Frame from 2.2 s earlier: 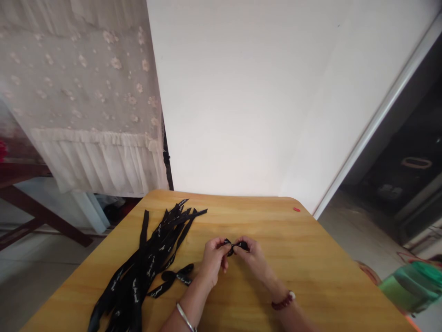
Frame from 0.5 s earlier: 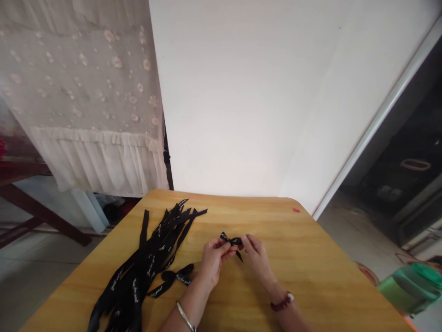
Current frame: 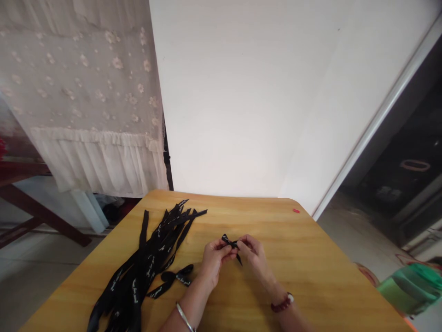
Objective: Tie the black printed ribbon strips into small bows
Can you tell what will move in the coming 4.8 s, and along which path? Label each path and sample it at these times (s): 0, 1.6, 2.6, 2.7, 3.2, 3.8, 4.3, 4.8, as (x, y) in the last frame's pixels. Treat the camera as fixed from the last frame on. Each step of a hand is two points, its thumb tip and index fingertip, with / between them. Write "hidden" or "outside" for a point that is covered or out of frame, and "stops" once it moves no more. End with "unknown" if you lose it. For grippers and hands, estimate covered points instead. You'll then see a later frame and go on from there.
left hand: (235, 246)/(232, 245) (236, 248)/(233, 247) (238, 249)/(234, 247) (237, 248)/(233, 247) (234, 246)/(230, 246) (231, 239)/(233, 243) (237, 246)/(236, 252) (227, 236)/(230, 245)

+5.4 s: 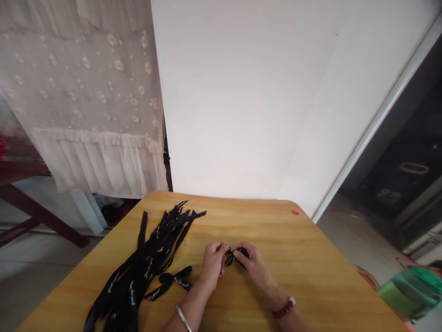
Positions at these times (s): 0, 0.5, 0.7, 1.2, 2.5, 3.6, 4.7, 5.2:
black printed ribbon bow: (234, 253) (237, 248) (236, 248) (232, 247) (234, 251) (242, 263) (243, 267) (234, 248)
left hand: (230, 241)/(229, 252) (237, 251)/(234, 247) (237, 251)/(233, 250) (232, 246)/(229, 247) (232, 244)/(231, 246) (243, 262)/(243, 259) (243, 265)/(245, 263) (234, 249)/(230, 246)
right hand: (233, 250)/(233, 254) (236, 248)/(236, 251) (234, 250)/(235, 250) (234, 251)/(236, 247) (237, 246)/(237, 251) (240, 243)/(239, 252) (236, 249)/(238, 256) (246, 239)/(242, 248)

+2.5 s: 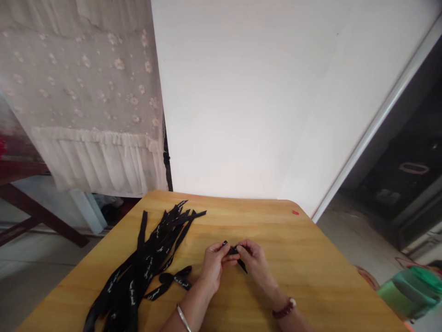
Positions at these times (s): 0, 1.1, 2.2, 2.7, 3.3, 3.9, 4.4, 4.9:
black printed ribbon bow: (234, 251) (242, 263) (243, 267) (235, 248) stops
left hand: (232, 244)/(231, 246) (243, 261)/(244, 258) (244, 265)/(245, 263) (234, 249)/(230, 246) (232, 242)/(233, 245) stops
right hand: (237, 245)/(237, 251) (241, 243)/(240, 252) (236, 249)/(239, 255) (246, 239)/(242, 248) (239, 245)/(239, 251) stops

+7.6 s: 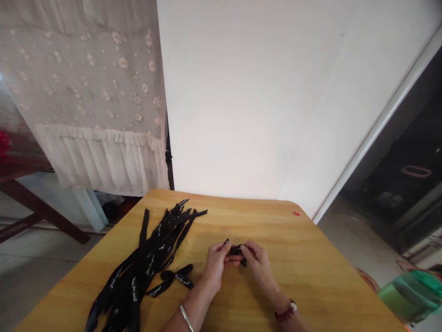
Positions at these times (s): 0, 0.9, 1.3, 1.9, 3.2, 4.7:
left hand: (232, 241)/(236, 246) (230, 239)/(235, 245) (240, 252)/(237, 251) (231, 242)/(228, 239) (239, 251)/(235, 249) (239, 249)/(233, 249)

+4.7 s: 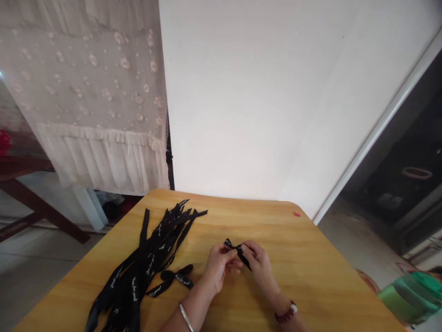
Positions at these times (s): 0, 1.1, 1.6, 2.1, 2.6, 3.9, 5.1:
black printed ribbon bow: (237, 249) (238, 249) (242, 247) (239, 251) (239, 247) (243, 263) (235, 250)
left hand: (239, 250)/(234, 250) (241, 252)/(237, 249) (233, 243)/(233, 245) (234, 241)/(230, 249) (238, 249)/(234, 247) (244, 262)/(244, 261) (237, 246)/(233, 249)

